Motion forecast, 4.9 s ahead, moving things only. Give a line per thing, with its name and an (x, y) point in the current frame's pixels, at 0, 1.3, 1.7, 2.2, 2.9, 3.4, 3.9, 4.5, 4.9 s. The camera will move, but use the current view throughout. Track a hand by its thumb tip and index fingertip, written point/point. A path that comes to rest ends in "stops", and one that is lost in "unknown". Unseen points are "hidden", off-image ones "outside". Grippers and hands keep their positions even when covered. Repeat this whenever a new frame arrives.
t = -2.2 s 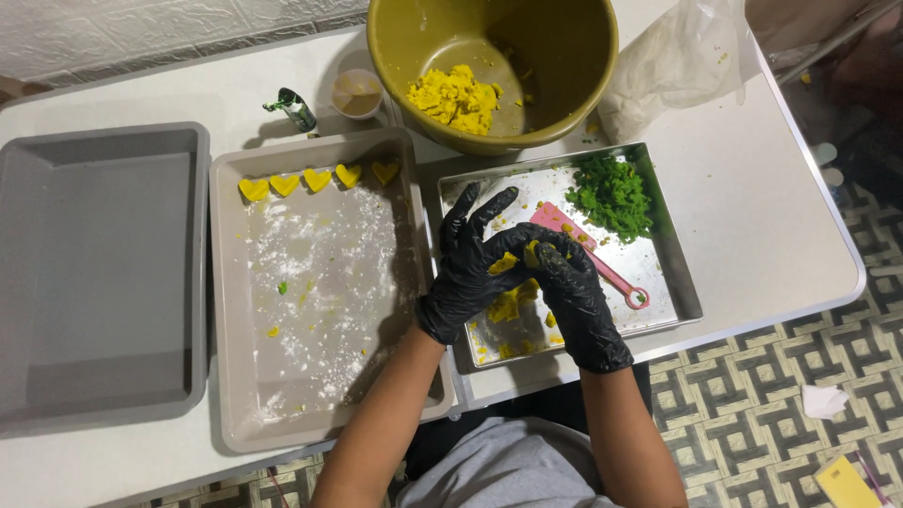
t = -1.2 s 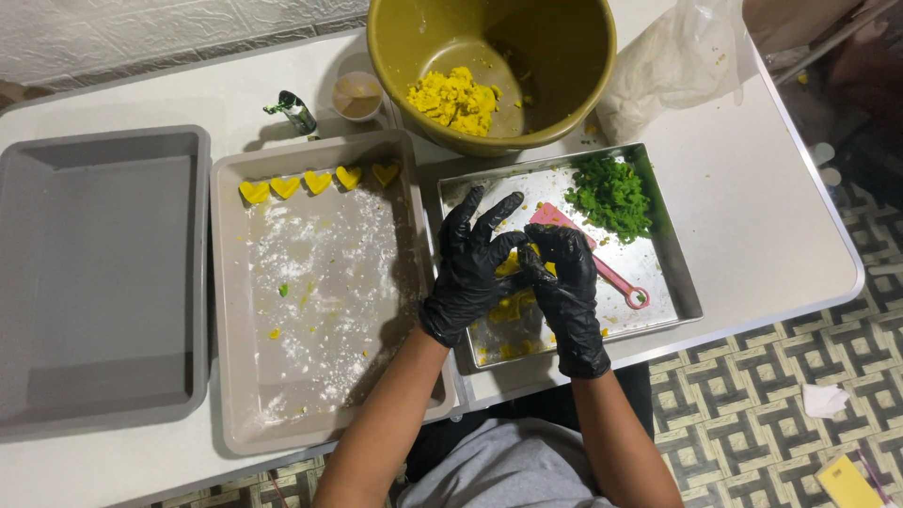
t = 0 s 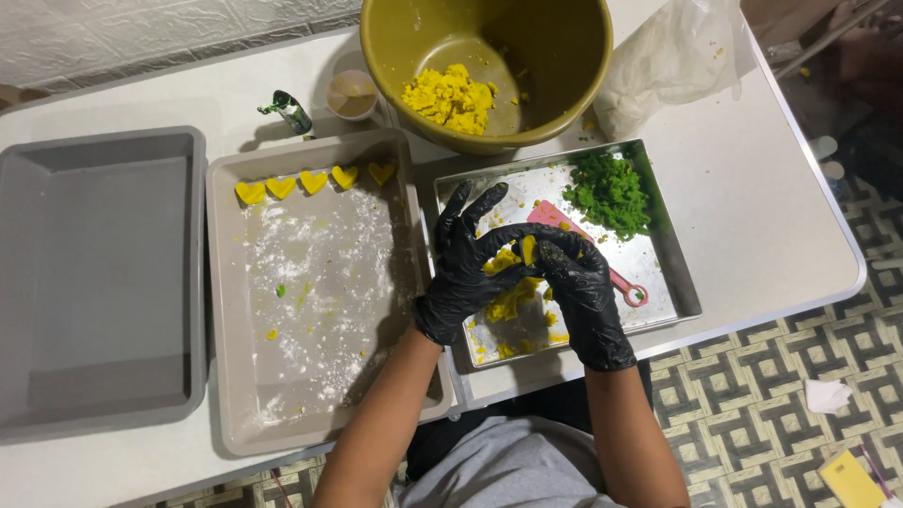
left hand: (533, 263)/(532, 224) (530, 258)/(534, 227) (531, 259)/(534, 228) (527, 255)/(526, 220) (520, 246)/(517, 214) (527, 246)/(519, 215) (517, 244)/(517, 215) stops
right hand: (542, 247)/(540, 232) (522, 249)/(527, 231) (517, 241)/(527, 224) (533, 249)/(534, 234) (517, 241)/(532, 222) (528, 243)/(534, 225) (528, 244)/(531, 220) (518, 247)/(526, 224) (511, 244)/(523, 222)

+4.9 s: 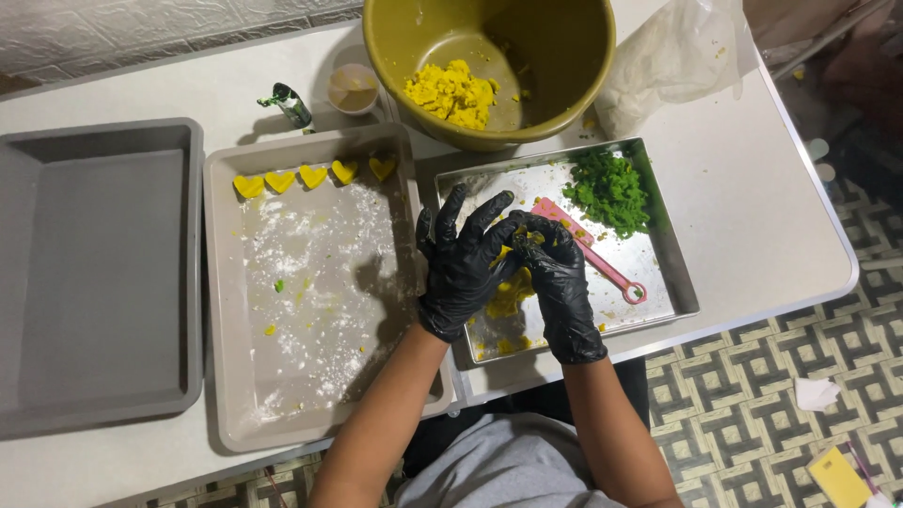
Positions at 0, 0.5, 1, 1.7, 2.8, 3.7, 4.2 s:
right hand: (512, 239)/(524, 218) (511, 233)/(525, 214) (509, 238)/(522, 216) (510, 241)/(519, 220) (524, 237)/(520, 209) (529, 237)/(521, 211) (531, 237)/(520, 212)

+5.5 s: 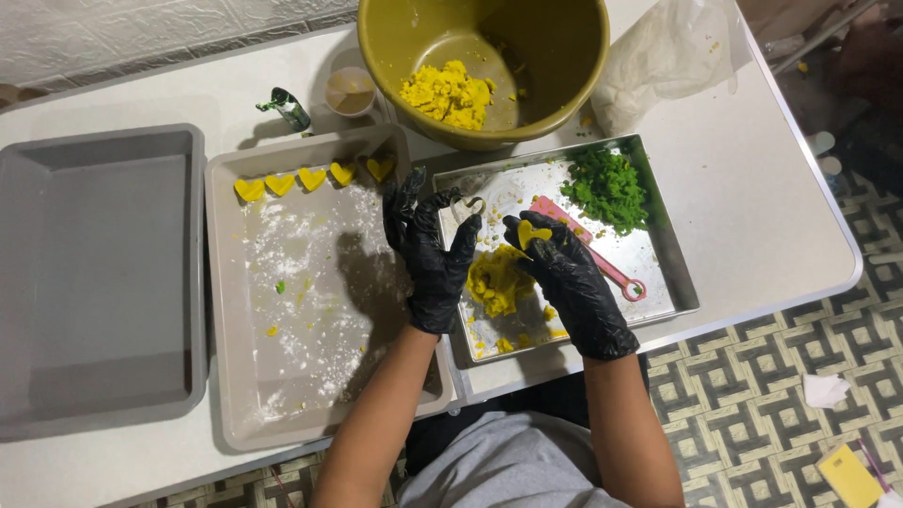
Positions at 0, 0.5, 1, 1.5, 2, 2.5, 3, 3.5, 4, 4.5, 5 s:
small metal heart cutter: (467, 210) (268, 198) (169, 235) (167, 234) (164, 234) (163, 235) (234, 197) (394, 176) (391, 173) stops
yellow dough heart: (532, 234) (535, 230) (298, 225) (242, 215) (249, 220) (236, 221) (250, 219) stops
left hand: (480, 216)/(454, 195) (277, 210)/(250, 193) (169, 238)/(147, 237) (168, 234)/(145, 235) (168, 236)/(146, 237) (166, 235)/(138, 236) (244, 196)/(211, 180) (384, 180)/(387, 172) (382, 180)/(384, 171) (378, 176)/(382, 172) (373, 179)/(378, 173)
right hand: (532, 245)/(528, 214) (527, 238)/(529, 205) (300, 231)/(303, 202) (236, 223)/(246, 203) (251, 204)/(260, 201) (237, 220)/(241, 202) (466, 206)/(473, 168) (456, 212)/(457, 197) (500, 257)/(499, 239) (502, 277)/(498, 253) (516, 267)/(518, 246)

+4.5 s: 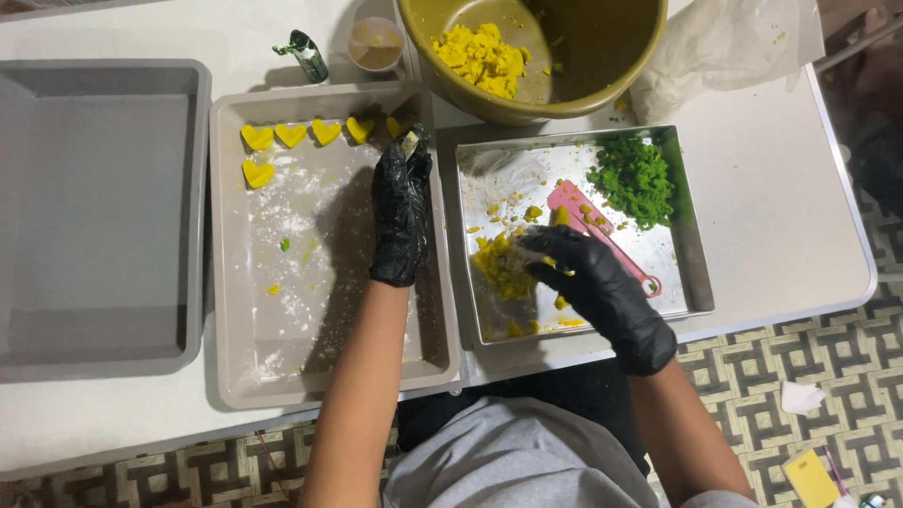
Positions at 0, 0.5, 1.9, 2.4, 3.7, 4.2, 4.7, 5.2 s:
left hand: (399, 145)/(403, 141) (395, 147)/(400, 142) (398, 144)/(403, 139) (415, 158)/(417, 138) (402, 145)/(408, 142) stops
right hand: (525, 267)/(522, 241) (536, 257)/(540, 235) (491, 220)/(494, 178) (467, 190)/(466, 167) (560, 255)/(557, 235) (570, 258)/(569, 230) (557, 261)/(547, 240) (560, 252)/(563, 230)

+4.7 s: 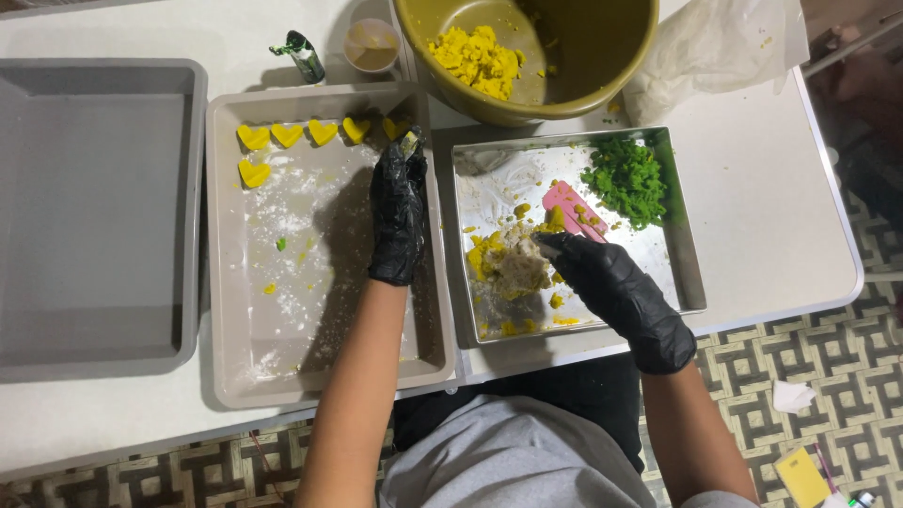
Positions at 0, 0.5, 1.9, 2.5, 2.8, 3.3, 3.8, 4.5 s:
crumbly lump of yellow dough: (509, 261) (509, 261) (509, 261) (509, 261) (509, 261) (497, 261) (497, 259) (490, 255)
right hand: (550, 256)/(540, 236) (552, 248)/(556, 227) (571, 226)/(573, 203) (554, 244)/(562, 217) (507, 298)/(505, 244) (510, 276)/(509, 245) (520, 282)/(514, 247) (484, 265)/(483, 229)

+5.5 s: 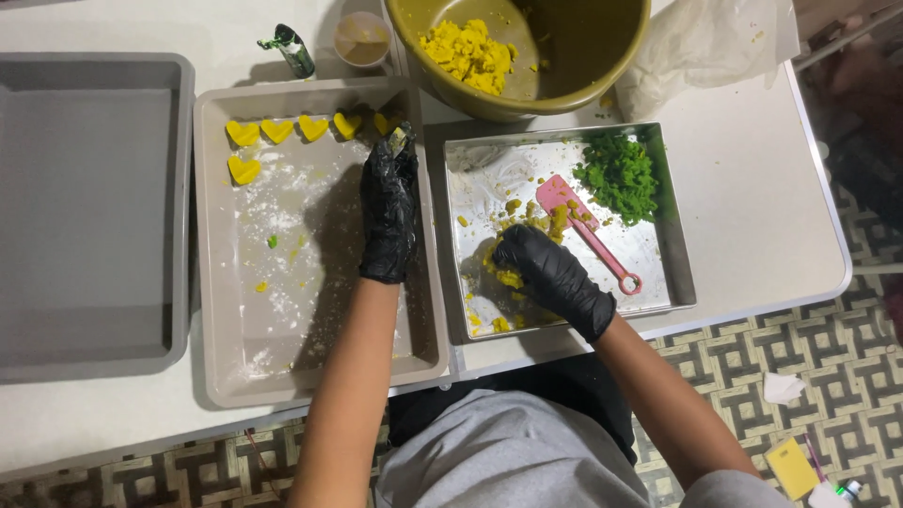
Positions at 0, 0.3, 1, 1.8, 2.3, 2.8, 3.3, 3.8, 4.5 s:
crumbly lump of yellow dough: (505, 267) (506, 269) (499, 249) (507, 251) (502, 259) (494, 258) (511, 244) (506, 256) (485, 245)
right hand: (505, 287)/(494, 248) (511, 283)/(504, 248) (506, 275)/(504, 231) (506, 266)/(516, 217) (517, 282)/(509, 246) (502, 281)/(489, 243) (525, 274)/(529, 223) (512, 258)/(521, 197) (463, 266)/(455, 235)

